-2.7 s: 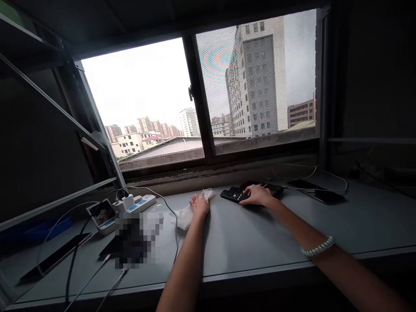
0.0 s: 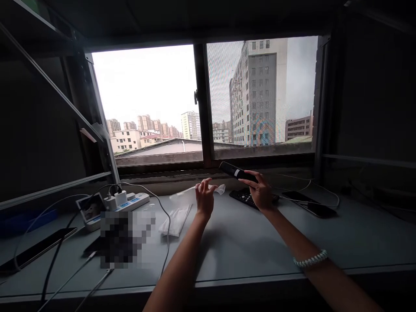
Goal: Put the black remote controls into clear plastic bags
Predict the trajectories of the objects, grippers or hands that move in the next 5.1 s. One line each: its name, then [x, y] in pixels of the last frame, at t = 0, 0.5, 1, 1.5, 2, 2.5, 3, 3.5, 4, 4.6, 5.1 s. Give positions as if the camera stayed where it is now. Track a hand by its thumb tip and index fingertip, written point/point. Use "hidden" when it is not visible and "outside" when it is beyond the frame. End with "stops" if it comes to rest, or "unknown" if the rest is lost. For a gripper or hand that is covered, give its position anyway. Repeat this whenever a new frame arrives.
black remote control: [240, 173] [236, 179] [237, 178] [245, 177] [243, 187] [230, 194] [216, 201] [225, 195] [231, 196] [229, 195] [222, 197]
clear plastic bag: [198, 192] [201, 205] [197, 202] [199, 200] [203, 201] [202, 204] [201, 203] [213, 200] [216, 203] [218, 201] [220, 199]
left hand: [209, 191]/[217, 189] [219, 206]/[222, 201] [212, 196]/[217, 200] [214, 197]/[218, 190] [225, 198]/[225, 192] [226, 200]/[224, 197] [232, 201]/[226, 193] [223, 203]/[219, 195] [227, 209]/[220, 202] [226, 206]/[221, 201] [226, 203]/[221, 200]
right hand: [252, 181]/[239, 179] [248, 185]/[237, 186] [250, 185]/[239, 187] [256, 174]/[260, 171] [257, 177]/[257, 174] [240, 182]/[241, 185] [228, 192]/[226, 190] [242, 182]/[241, 181] [253, 184]/[246, 186] [249, 181]/[239, 193] [239, 186]/[237, 192]

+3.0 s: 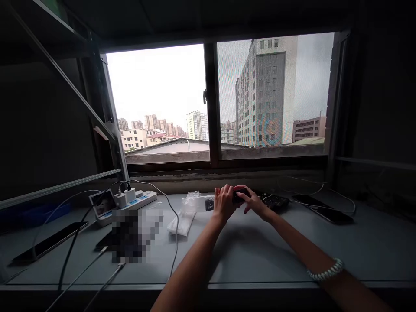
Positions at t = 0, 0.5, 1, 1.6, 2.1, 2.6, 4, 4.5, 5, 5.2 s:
black remote control: [226, 201] [235, 195] [240, 197] [238, 195] [232, 198] [224, 207] [223, 203] stops
black remote control: hidden hidden hidden hidden hidden hidden [263, 201] [258, 200] [251, 185] [251, 181]
clear plastic bag: [211, 203] [221, 200] [225, 203] [227, 201] [229, 199] [229, 205] [228, 202] stops
left hand: [241, 201]/[234, 194] [231, 204]/[227, 196] [234, 210]/[227, 202] [234, 207]/[229, 202] [234, 203]/[228, 200] [240, 210]/[234, 203] [247, 210]/[231, 199] [242, 206]/[231, 196] [233, 200]/[224, 196] [222, 198]/[218, 195]
right hand: [237, 193]/[234, 190] [251, 182]/[250, 182] [262, 185]/[255, 187] [259, 182]/[248, 194] [248, 187]/[245, 193] [247, 205]/[241, 199] [258, 202]/[258, 196] [251, 207]/[252, 196] [255, 190]/[253, 181] [255, 187]/[254, 177]

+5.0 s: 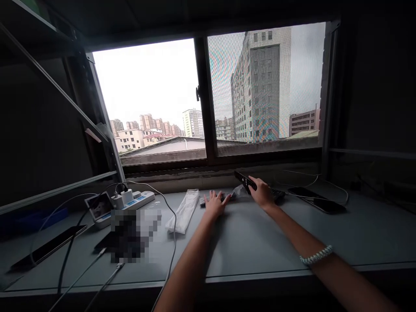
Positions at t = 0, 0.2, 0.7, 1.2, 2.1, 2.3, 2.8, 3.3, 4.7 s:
black remote control: [247, 181] [246, 177] [243, 190] [243, 192] [252, 181] [242, 176] [238, 174] [236, 176] [253, 181]
clear plastic bag: hidden hidden [185, 210] [185, 210] [200, 201] [202, 202] [205, 205] [202, 200] [197, 203]
left hand: [229, 196]/[221, 192] [219, 195]/[215, 192] [227, 200]/[224, 194] [206, 194]/[205, 191] [220, 191]/[224, 192] [221, 194]/[226, 195] [233, 202]/[231, 197] [219, 189]/[222, 191] [219, 195]/[223, 195]
right hand: [250, 185]/[248, 176] [250, 183]/[249, 173] [245, 195]/[242, 187] [245, 197]/[243, 188] [250, 181]/[252, 176] [249, 182]/[243, 174] [252, 183]/[236, 179] [249, 183]/[237, 180] [269, 177]/[264, 177]

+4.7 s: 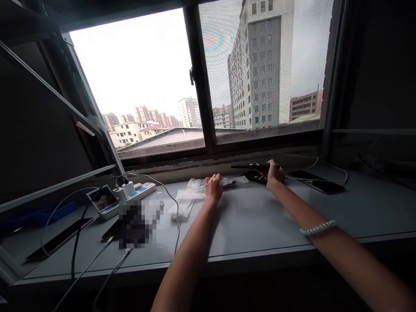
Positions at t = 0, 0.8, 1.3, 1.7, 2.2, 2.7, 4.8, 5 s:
black remote control: [252, 166] [248, 171] [245, 174] [236, 177] [227, 183] [232, 181] [228, 185] [233, 185]
clear plastic bag: [198, 191] [204, 187] [199, 194] [196, 193] [201, 189] [212, 188] [233, 182] [239, 182]
left hand: [219, 183]/[222, 182] [230, 182]/[228, 176] [234, 187]/[229, 186] [231, 186]/[225, 184] [235, 185]/[228, 180] [236, 188]/[229, 177] [242, 183]/[238, 174] [245, 186]/[241, 177]

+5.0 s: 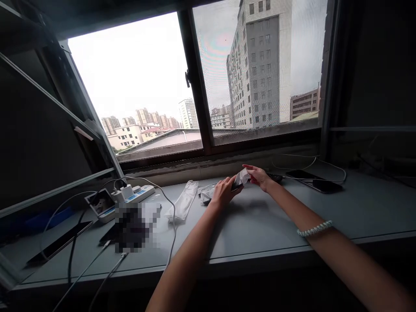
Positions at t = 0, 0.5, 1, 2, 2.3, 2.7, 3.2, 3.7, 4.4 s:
black remote control: [230, 186] [222, 196] stops
black remote control: hidden [255, 179] [255, 179] [254, 177] [251, 177] [249, 179] [248, 174] [246, 177] [246, 169]
clear plastic bag: [234, 184] [227, 195] stops
clear plastic bag: [183, 201] [183, 201] [183, 201] [180, 206] [182, 205] [185, 196] [197, 195] [200, 192] [194, 193]
left hand: [242, 188]/[239, 178] [246, 195]/[248, 189] [246, 192]/[247, 191] [194, 191]/[194, 186] [195, 192]/[195, 186] [199, 181]/[194, 166] [221, 188]/[221, 183] [229, 188]/[230, 181] [217, 180]/[219, 183]
right hand: [245, 173]/[243, 167] [257, 165]/[253, 165] [247, 175]/[246, 177] [260, 182]/[258, 176] [258, 186]/[253, 176] [254, 189]/[249, 178] [251, 178]/[247, 171] [247, 180]/[245, 174] [250, 172]/[244, 165]

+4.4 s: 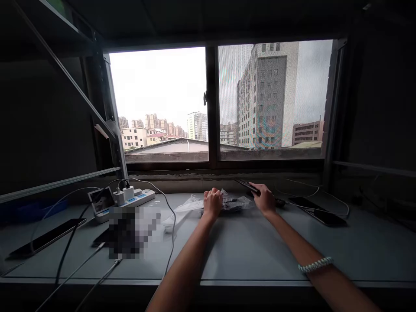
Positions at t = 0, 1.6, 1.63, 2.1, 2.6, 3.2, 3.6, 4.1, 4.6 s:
left hand: [221, 194]/[222, 198] [223, 194]/[224, 189] [223, 194]/[224, 190] [231, 202]/[231, 197] [234, 205]/[231, 199] [231, 205]/[231, 201] [226, 202]/[228, 193] [230, 203]/[230, 197] [231, 203]/[233, 197]
right hand: [254, 191]/[249, 183] [265, 185]/[263, 183] [264, 186]/[262, 184] [263, 186]/[260, 186] [263, 182]/[258, 183] [259, 181]/[257, 181] [259, 181]/[257, 180] [257, 182]/[256, 182] [253, 183]/[252, 185]

